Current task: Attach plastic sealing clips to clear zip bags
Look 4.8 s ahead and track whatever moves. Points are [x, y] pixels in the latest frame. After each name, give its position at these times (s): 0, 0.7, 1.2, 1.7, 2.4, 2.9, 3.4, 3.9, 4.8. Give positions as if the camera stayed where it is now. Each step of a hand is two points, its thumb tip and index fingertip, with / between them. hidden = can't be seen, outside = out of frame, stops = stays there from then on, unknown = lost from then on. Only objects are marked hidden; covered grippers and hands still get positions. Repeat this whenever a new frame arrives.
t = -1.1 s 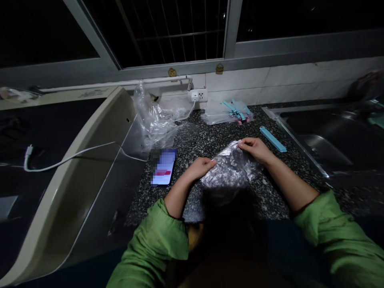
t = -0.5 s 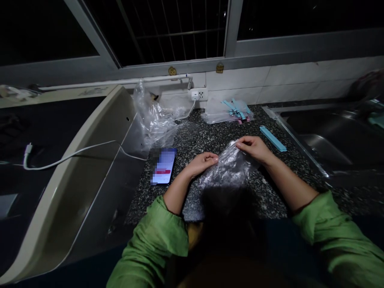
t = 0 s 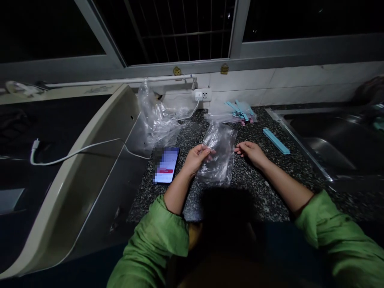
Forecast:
clear plastic zip bag: [218, 155] [221, 154] [223, 158] [223, 158] [221, 159] [222, 158] [224, 157] [223, 164] [223, 173]
left hand: [213, 149]/[209, 151] [207, 147]/[201, 141] [207, 153]/[209, 148] [204, 151]/[207, 149] [205, 148]/[204, 144] [207, 147]/[204, 143] [211, 153]/[208, 152] [210, 149]/[207, 151] [217, 155]/[214, 159]
right hand: [237, 143]/[237, 147] [232, 150]/[237, 141] [236, 151]/[236, 146] [238, 150]/[237, 152] [231, 155]/[232, 142] [237, 152]/[236, 153] [240, 149]/[240, 152] [234, 158]/[233, 157] [229, 161]/[231, 160]

